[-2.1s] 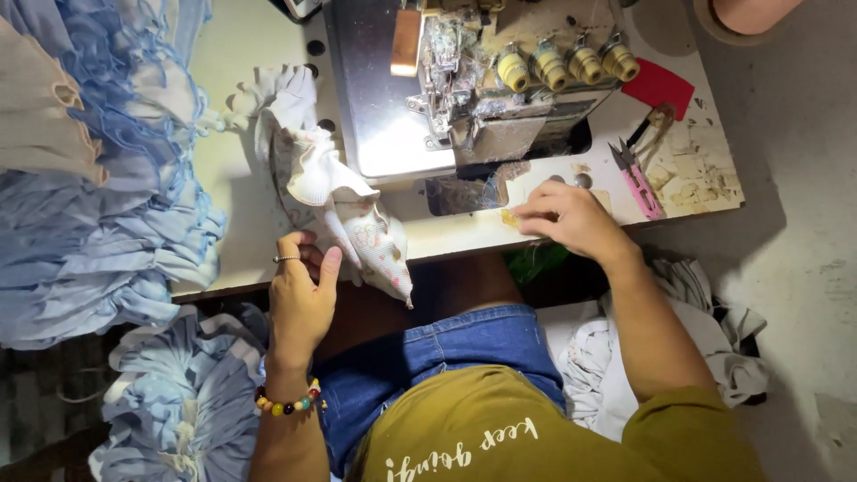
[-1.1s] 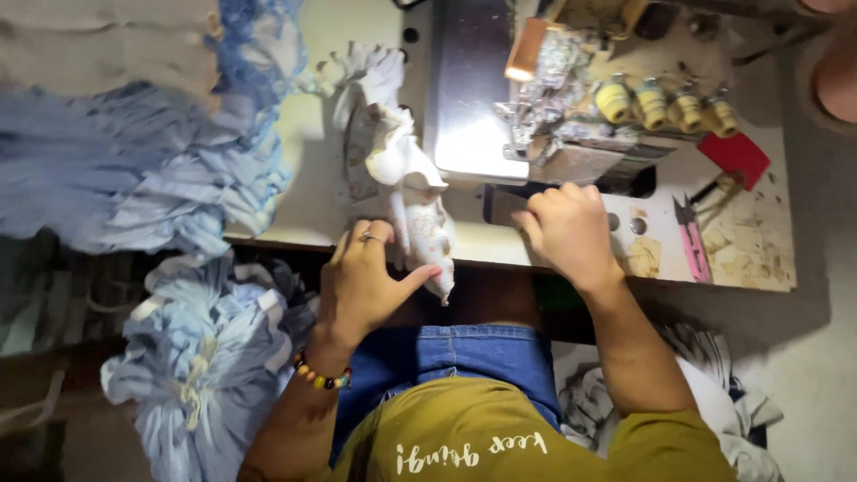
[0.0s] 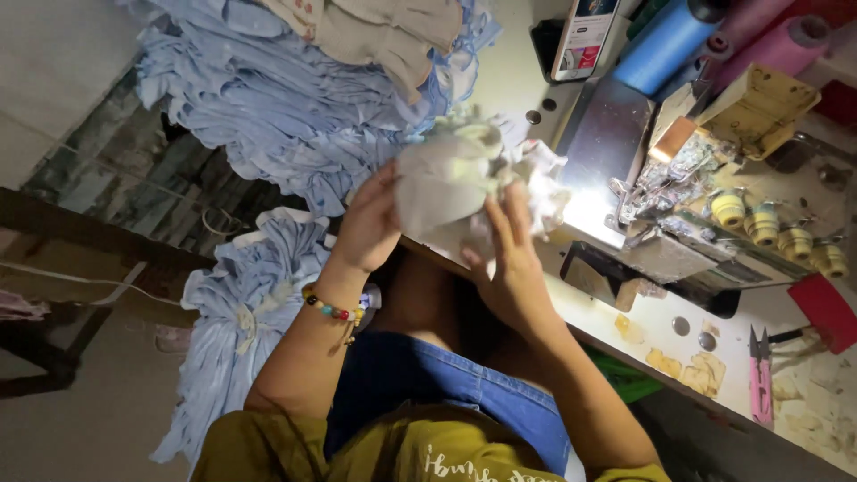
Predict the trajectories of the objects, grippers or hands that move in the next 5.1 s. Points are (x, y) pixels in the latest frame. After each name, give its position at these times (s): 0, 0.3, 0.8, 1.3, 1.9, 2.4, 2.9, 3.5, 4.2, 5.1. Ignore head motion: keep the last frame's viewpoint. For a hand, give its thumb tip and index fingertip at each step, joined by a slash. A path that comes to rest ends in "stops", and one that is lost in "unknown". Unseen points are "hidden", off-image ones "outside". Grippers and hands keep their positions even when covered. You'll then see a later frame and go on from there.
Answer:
white ruffled garment with floral print: (469, 181) (461, 188) (455, 194) (463, 193) (544, 219) (531, 211) (525, 216) (544, 222) (536, 208) (561, 173)
left hand: (407, 183)/(417, 165) (417, 208)/(417, 190) (378, 199)/(392, 197) (407, 195)/(423, 174) (606, 205)/(597, 166) (625, 201)/(623, 188) (626, 197)/(627, 184) (608, 178)/(632, 142) (620, 223)/(607, 206) (600, 241)/(619, 241)
right hand: (467, 251)/(487, 194) (466, 219)/(483, 201) (486, 219)/(488, 202) (498, 234)/(504, 226) (600, 246)/(602, 257) (618, 246)/(627, 251) (621, 247)/(630, 245) (629, 241)/(638, 239) (601, 230)/(610, 233) (617, 267)/(619, 266)

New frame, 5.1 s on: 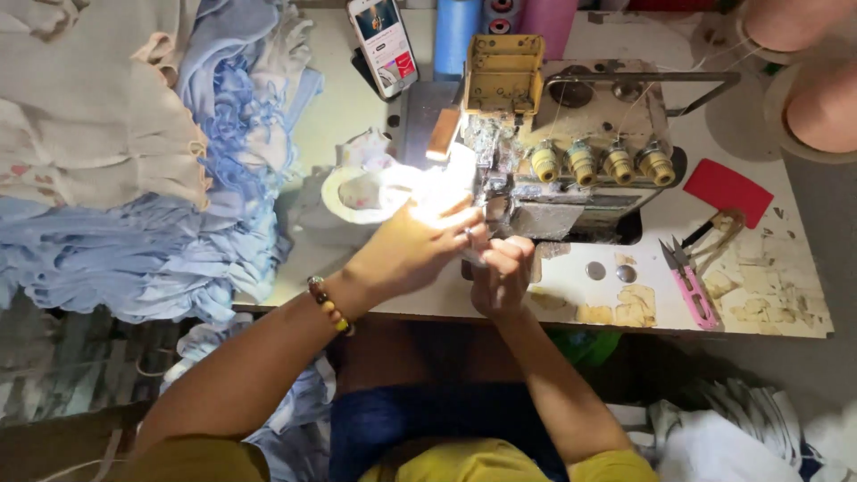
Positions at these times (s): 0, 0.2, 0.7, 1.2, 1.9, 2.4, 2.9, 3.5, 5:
white ruffled garment with floral print: (402, 190) (410, 199) (403, 189) (395, 185) (380, 208) (384, 201) (383, 204) (386, 207) (380, 213)
left hand: (455, 240)/(473, 231) (452, 214)/(450, 217) (446, 187)/(450, 191) (450, 191)/(441, 199) (479, 243)/(471, 237) (456, 206)/(446, 205) (462, 246)/(441, 228) (442, 260)/(432, 243) (434, 266)/(429, 274)
right hand: (484, 255)/(485, 253) (486, 259)/(492, 259) (476, 244)/(486, 241) (485, 233)/(490, 236) (491, 242)/(490, 246) (467, 250)/(452, 241) (461, 242)/(468, 226) (467, 232)/(464, 225) (459, 241)/(478, 221)

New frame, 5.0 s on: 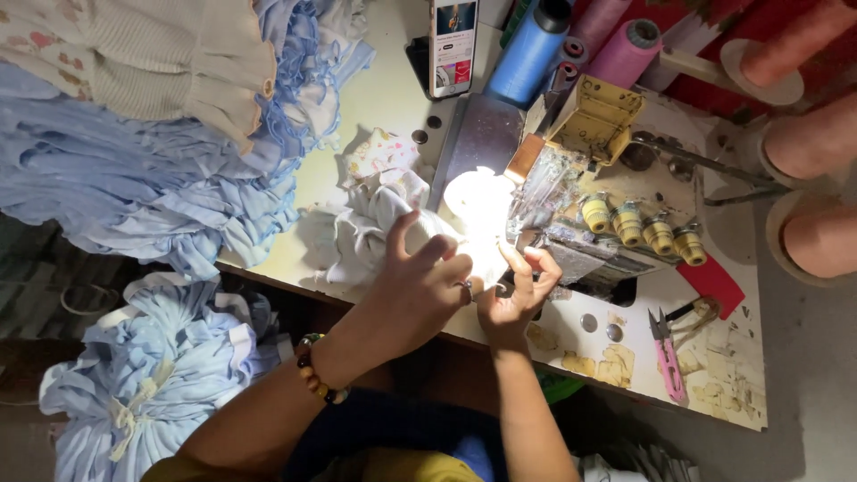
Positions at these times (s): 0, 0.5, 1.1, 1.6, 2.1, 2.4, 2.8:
white ruffled garment with floral print: (415, 214) (414, 217) (408, 224) (406, 218) (391, 223) (386, 227) (379, 239)
pink thread snips: (667, 357) (667, 357) (658, 345) (667, 357) (528, 282) (506, 248) (545, 284)
left hand: (463, 286)/(456, 292) (477, 287)/(475, 291) (482, 275)/(493, 276) (492, 233)/(490, 224) (473, 210)/(471, 193) (473, 215)/(470, 193) (456, 200)/(448, 176)
right hand: (481, 264)/(503, 250) (489, 275)/(514, 257) (641, 349)/(663, 343) (690, 358)/(676, 353) (517, 281)/(546, 269) (510, 253)/(528, 241) (545, 283)/(563, 276)

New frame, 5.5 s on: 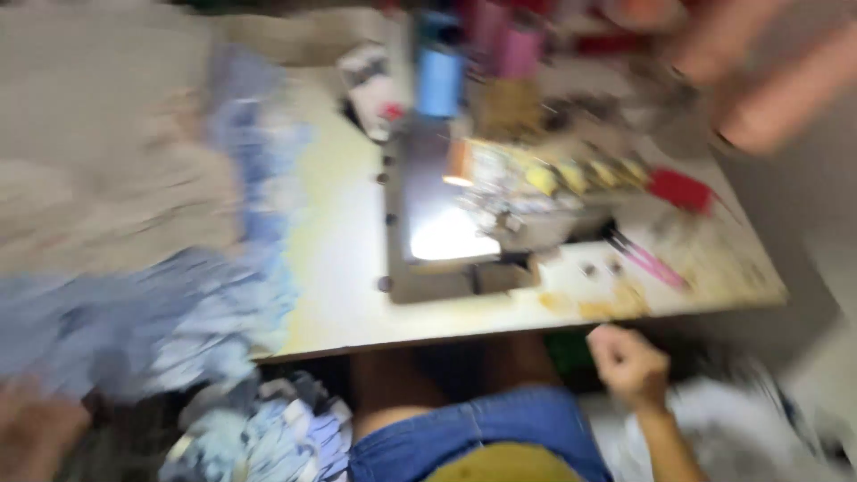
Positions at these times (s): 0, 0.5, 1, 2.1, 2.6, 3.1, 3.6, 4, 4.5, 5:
white ribbed garment with printed panel: hidden (757, 361) (786, 388) (622, 381) (509, 359) (472, 365) (374, 263) (384, 303) (370, 284) (373, 271)
right hand: (600, 340)/(599, 337) (748, 374)/(752, 366) (855, 417)/(855, 414) (661, 408)/(684, 396) (571, 321)/(586, 315) (508, 342)/(496, 339) (469, 282)/(468, 287) (438, 281)/(428, 274) (441, 279)/(432, 269) (444, 274)/(427, 271)

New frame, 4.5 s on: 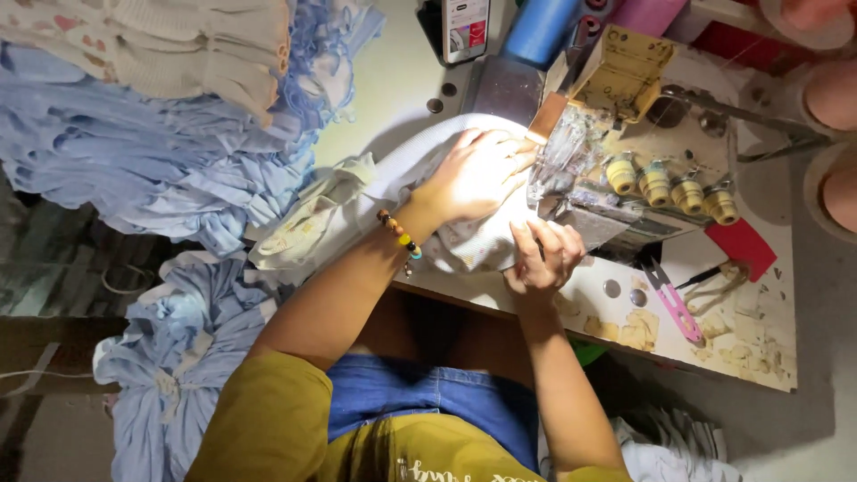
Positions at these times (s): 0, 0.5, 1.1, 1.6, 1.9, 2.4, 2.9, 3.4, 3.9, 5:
white ribbed garment with printed panel: (435, 201) (446, 190) (449, 195) (452, 229) (448, 220) (460, 194) (460, 194) (471, 187) (452, 165) (467, 186)
left hand: (523, 181)/(526, 161) (530, 151)/(521, 141) (410, 198)/(401, 195) (397, 291)/(406, 245) (380, 232)/(391, 208) (387, 214)/(389, 185) (393, 212)/(397, 183) (396, 208)/(399, 177) (446, 246)/(457, 234) (399, 203)/(398, 170)

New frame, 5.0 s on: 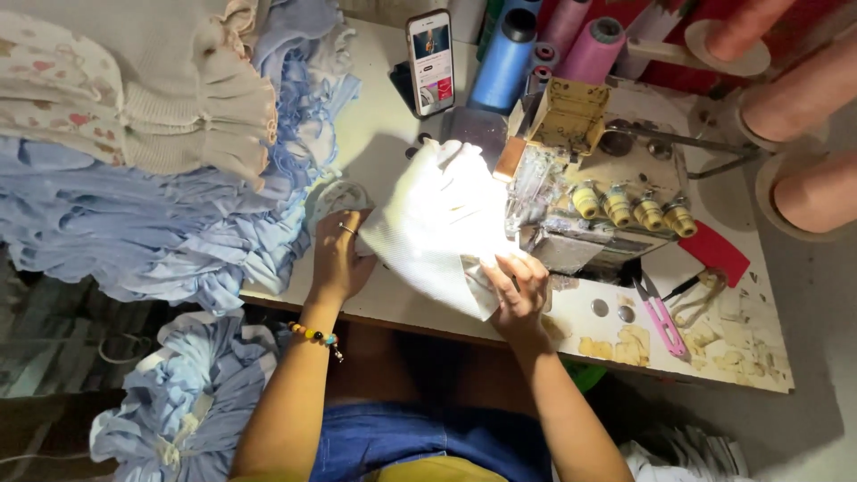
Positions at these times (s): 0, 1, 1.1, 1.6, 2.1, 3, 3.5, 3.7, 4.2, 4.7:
white ribbed garment with printed panel: (435, 228) (446, 225) (440, 239) (439, 266) (435, 248) (440, 222) (444, 222) (442, 235) (441, 236) (437, 227)
left hand: (376, 250)/(371, 220) (403, 213)/(401, 212) (396, 247)/(393, 247) (391, 278)/(407, 220) (376, 263)/(367, 223) (370, 231)/(359, 202) (399, 262)/(397, 260) (434, 331)/(435, 328) (479, 332)/(458, 337) (488, 309)/(471, 313)
right hand: (488, 279)/(479, 261) (495, 271)/(489, 266) (500, 271)/(489, 264) (498, 274)/(487, 262) (509, 274)/(493, 261) (511, 274)/(494, 256) (501, 266)/(497, 258) (507, 263)/(497, 256) (499, 262)/(503, 252) (498, 266)/(501, 254)

